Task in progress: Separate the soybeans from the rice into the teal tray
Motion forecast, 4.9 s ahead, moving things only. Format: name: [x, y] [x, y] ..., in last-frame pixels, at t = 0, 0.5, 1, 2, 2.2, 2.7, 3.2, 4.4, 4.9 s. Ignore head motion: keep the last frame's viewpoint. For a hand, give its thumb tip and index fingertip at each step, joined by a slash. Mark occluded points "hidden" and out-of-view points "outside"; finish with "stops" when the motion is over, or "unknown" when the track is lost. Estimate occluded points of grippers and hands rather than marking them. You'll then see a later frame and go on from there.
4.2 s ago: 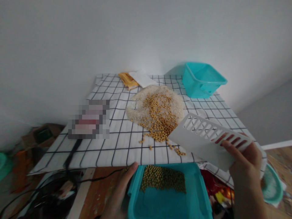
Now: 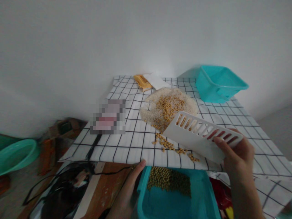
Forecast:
white slotted plastic scraper: [201, 136] [188, 130] [186, 135] [191, 141] [190, 143] [191, 148] [183, 134] [191, 152] [179, 144]
small batch of soybeans: [168, 145] [168, 145] [167, 145] [168, 149] [168, 150] [165, 150] [164, 150] [163, 172] [160, 175]
right hand: [212, 138]/[217, 136] [199, 131]/[201, 129] [198, 135]/[198, 134] [203, 144]/[202, 143] [202, 148]/[201, 145] [202, 156]/[200, 152] [196, 133]/[196, 131] [208, 148]/[207, 147] [195, 139]/[195, 140]

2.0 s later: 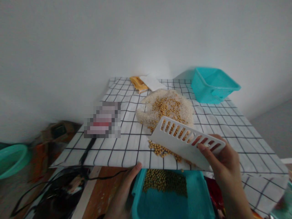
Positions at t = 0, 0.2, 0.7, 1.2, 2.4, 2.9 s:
white slotted plastic scraper: [186, 142] [186, 144] [186, 149] [179, 135] [187, 153] [175, 145]
small batch of soybeans: [164, 151] [164, 152] [161, 152] [160, 152] [159, 174] [157, 177]
left hand: [137, 168]/[138, 166] [139, 170]/[139, 167] [139, 175]/[138, 167] unknown
right hand: [198, 145]/[197, 144] [198, 149]/[197, 146] [197, 157]/[196, 153] [191, 134]/[191, 132] [203, 148]/[202, 148] [190, 140]/[190, 140]

